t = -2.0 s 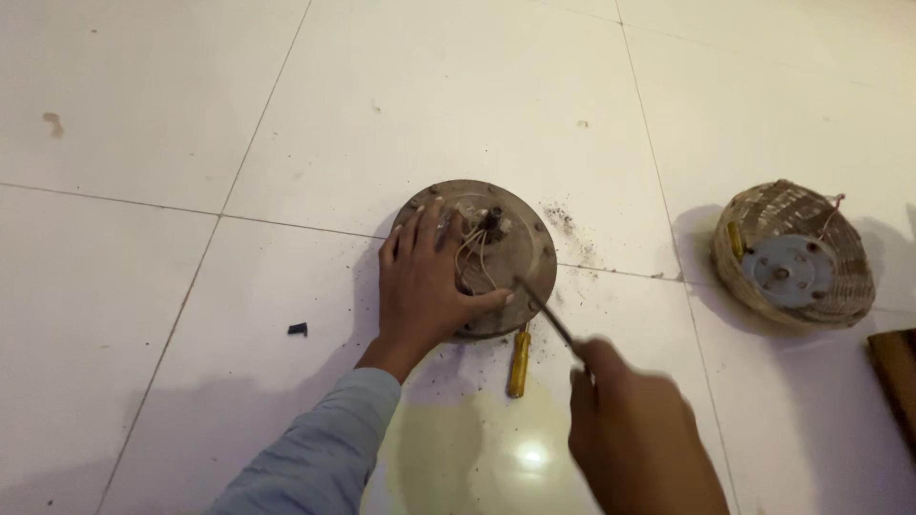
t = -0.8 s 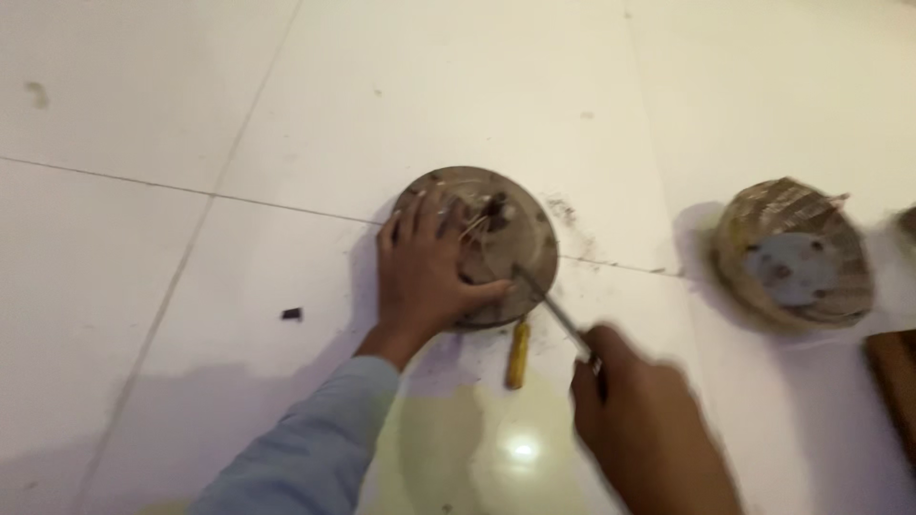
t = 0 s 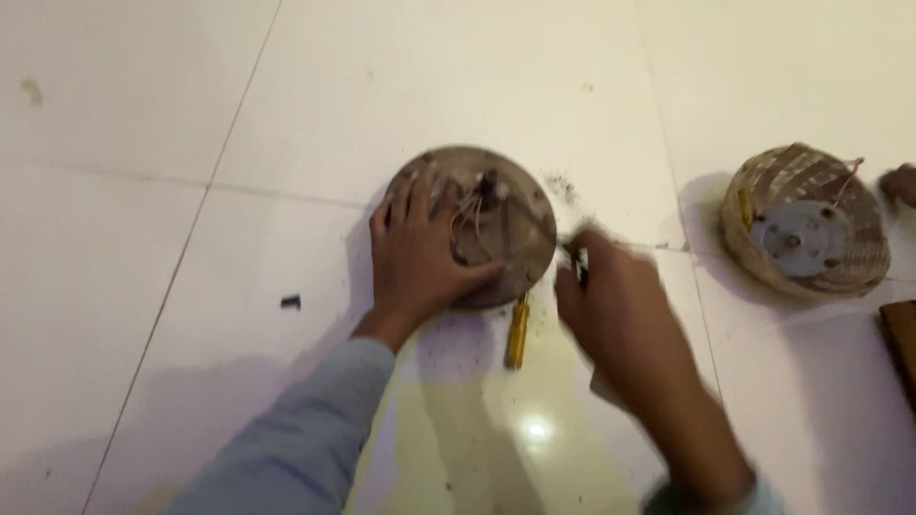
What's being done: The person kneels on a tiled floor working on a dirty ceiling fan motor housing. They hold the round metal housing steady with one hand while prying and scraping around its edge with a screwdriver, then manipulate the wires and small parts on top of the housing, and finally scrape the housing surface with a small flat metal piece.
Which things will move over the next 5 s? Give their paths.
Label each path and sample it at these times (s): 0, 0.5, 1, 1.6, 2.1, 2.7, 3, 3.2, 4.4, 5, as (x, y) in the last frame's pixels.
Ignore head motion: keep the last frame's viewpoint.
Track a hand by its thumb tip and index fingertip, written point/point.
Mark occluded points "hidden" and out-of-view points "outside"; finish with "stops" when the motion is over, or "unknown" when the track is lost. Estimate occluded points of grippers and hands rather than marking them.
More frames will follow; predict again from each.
long dark metal tool with loop handle: (567, 250) (568, 291) (572, 330) (563, 315) (498, 342) (494, 337) (485, 334) (464, 331) (504, 332) (532, 326)
left hand: (502, 267)/(451, 183) (499, 270)/(452, 183) (444, 238)/(444, 183) (444, 227)/(426, 179) (445, 227)/(432, 180) (446, 228)/(433, 180) (446, 228)/(435, 181) (450, 227)/(437, 179) (448, 227)/(436, 182) (443, 232)/(433, 185)
right hand: (559, 273)/(568, 265) (556, 298)/(562, 285) (579, 355)/(570, 339) (579, 348)/(578, 327) (490, 363)/(496, 351) (488, 362)/(489, 365) (475, 355)/(475, 353) (451, 349)/(453, 344) (500, 351)/(493, 353) (541, 343)/(534, 341)

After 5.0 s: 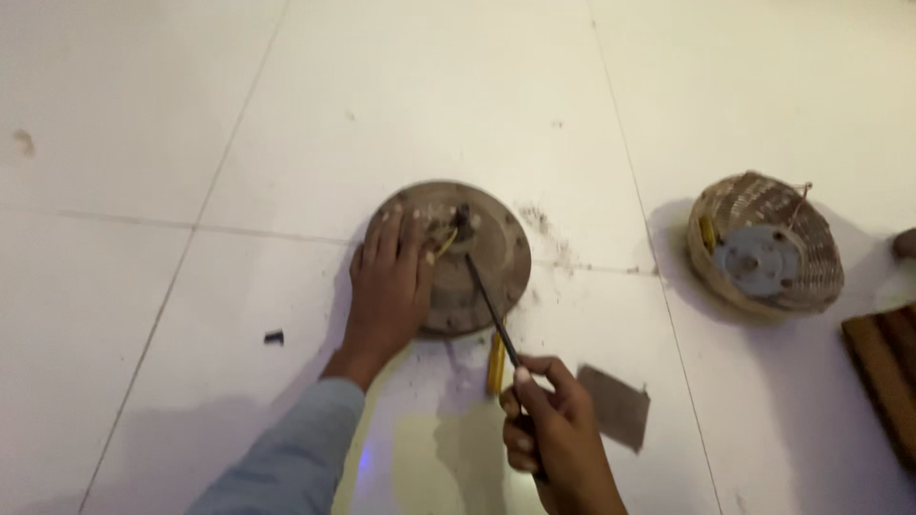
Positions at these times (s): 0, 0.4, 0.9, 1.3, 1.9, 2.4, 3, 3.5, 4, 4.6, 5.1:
long dark metal tool with loop handle: (512, 353) (522, 360) (525, 331) (511, 303) (519, 311) (509, 310) (509, 308) (520, 302) (572, 342) (540, 322) (540, 322)
yellow-handled screwdriver: (497, 356) (497, 356) (497, 356) (497, 356) (497, 356) (497, 356) (497, 356) (497, 356) (497, 356) (497, 356) (496, 392)
left hand: (425, 264)/(414, 220) (425, 257)/(413, 218) (423, 252)/(421, 215) (421, 253)/(422, 217) (426, 254)/(423, 216) (428, 249)/(425, 216) (431, 255)/(427, 218) (426, 255)/(427, 219) (424, 254)/(422, 217) (404, 241)/(417, 220) (416, 259)/(449, 206)
right hand: (520, 370)/(515, 368) (523, 381)/(520, 363) (533, 340)/(536, 328) (536, 314)/(535, 317) (536, 310)/(544, 301) (530, 310)/(544, 310) (524, 305)/(533, 304) (532, 307)/(543, 306) (587, 363)/(585, 343) (502, 380)/(525, 360) (522, 403)/(528, 392)

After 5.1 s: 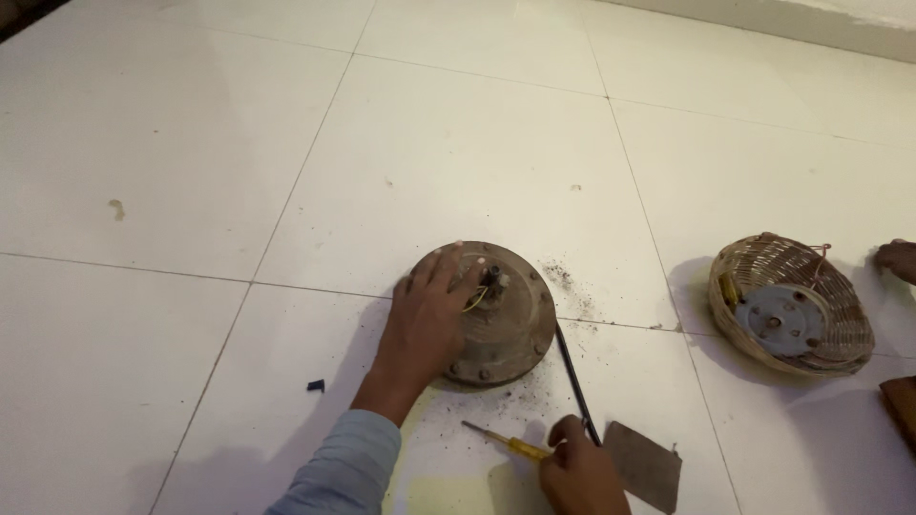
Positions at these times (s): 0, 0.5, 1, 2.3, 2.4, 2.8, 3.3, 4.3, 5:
yellow-handled screwdriver: (524, 448) (564, 404) (525, 352) (509, 354) (512, 351) (530, 365) (508, 385) (532, 387) (519, 387)
left hand: (447, 313)/(478, 264) (478, 308)/(480, 263) (464, 305)/(480, 261) stops
right hand: (549, 462)/(555, 450) (563, 414)/(557, 432) (538, 363)/(545, 356) (529, 364)/(539, 381) (538, 357)/(549, 366) (540, 381)/(547, 394) (524, 376)/(533, 376) (546, 397)/(547, 366) (536, 397)/(531, 351)

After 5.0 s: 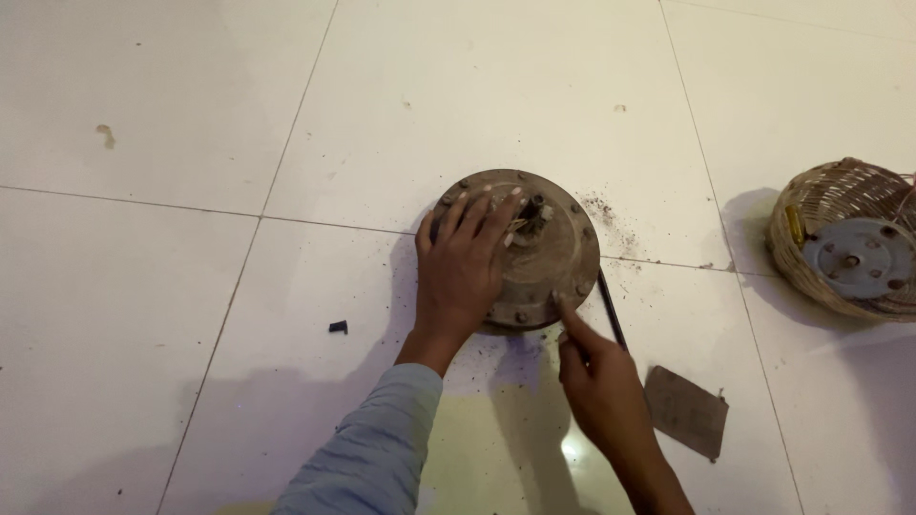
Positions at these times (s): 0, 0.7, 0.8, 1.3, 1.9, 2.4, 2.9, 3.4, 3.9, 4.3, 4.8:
yellow-handled screwdriver: (564, 329) (594, 312) (578, 307) (591, 302) (568, 312) (579, 312) (579, 312) (580, 311) (573, 306) (552, 315) (553, 325)
left hand: (500, 238)/(515, 192) (500, 239)/(517, 190) (503, 236)/(517, 190) (502, 236)/(517, 193) (493, 238)/(517, 190) (496, 238)/(518, 190) (499, 235)/(515, 191) (494, 236)/(509, 191) (488, 237)/(509, 194) (488, 228)/(514, 190) (492, 229)/(464, 177)
right hand: (569, 337)/(565, 290) (590, 320)/(581, 281) (583, 321)/(579, 279) (593, 313)/(596, 275) (570, 326)/(574, 282) (565, 312)/(568, 302) (558, 307)/(563, 298) (561, 310)/(563, 299) (554, 308)/(560, 308) (534, 311)/(539, 308) (536, 317)/(538, 307)

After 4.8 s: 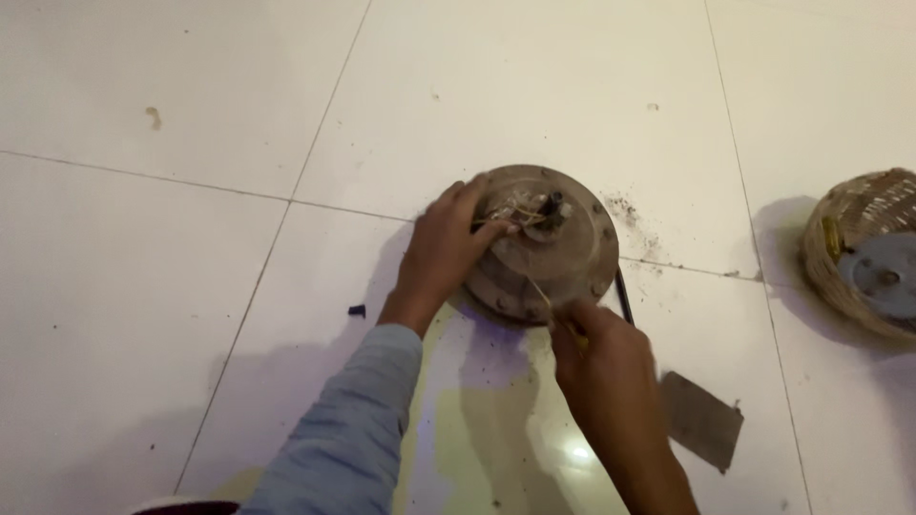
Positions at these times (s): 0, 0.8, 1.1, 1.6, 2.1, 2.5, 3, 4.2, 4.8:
yellow-handled screwdriver: (567, 325) (531, 327) (565, 310) (538, 277) (539, 278) (542, 271) (602, 294) (581, 294) (589, 265)
left hand: (513, 225)/(488, 172) (510, 223)/(510, 183) (513, 217)/(508, 186) (514, 218)/(501, 196) (515, 218)/(472, 167) (519, 221)/(475, 170) (532, 243)/(508, 187) (541, 243)/(515, 212) (527, 234)/(516, 208)
right hand: (550, 316)/(554, 306) (534, 333)/(535, 319) (556, 312)/(559, 296) (552, 293)/(544, 280) (540, 273)/(529, 249) (560, 289)/(547, 277) (595, 302)/(595, 287) (575, 302)/(579, 280) (577, 275)/(581, 268)

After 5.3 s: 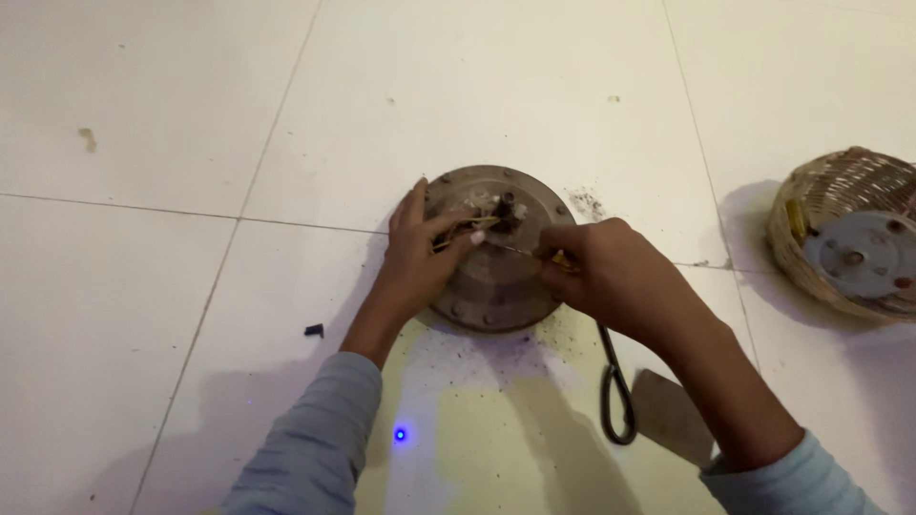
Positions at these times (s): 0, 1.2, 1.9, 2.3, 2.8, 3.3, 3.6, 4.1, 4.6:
yellow-handled screwdriver: (555, 259) (565, 272) (561, 267) (539, 255) (532, 251) (531, 282) (520, 283) (524, 270) (534, 274)
right hand: (544, 275)/(544, 261) (543, 294)/(548, 277) (547, 284)/(550, 269) (515, 270)/(526, 257) (522, 273)/(520, 254) (518, 296)/(528, 285) (519, 296)/(525, 282) (513, 280)/(525, 282) (521, 286)/(531, 282)

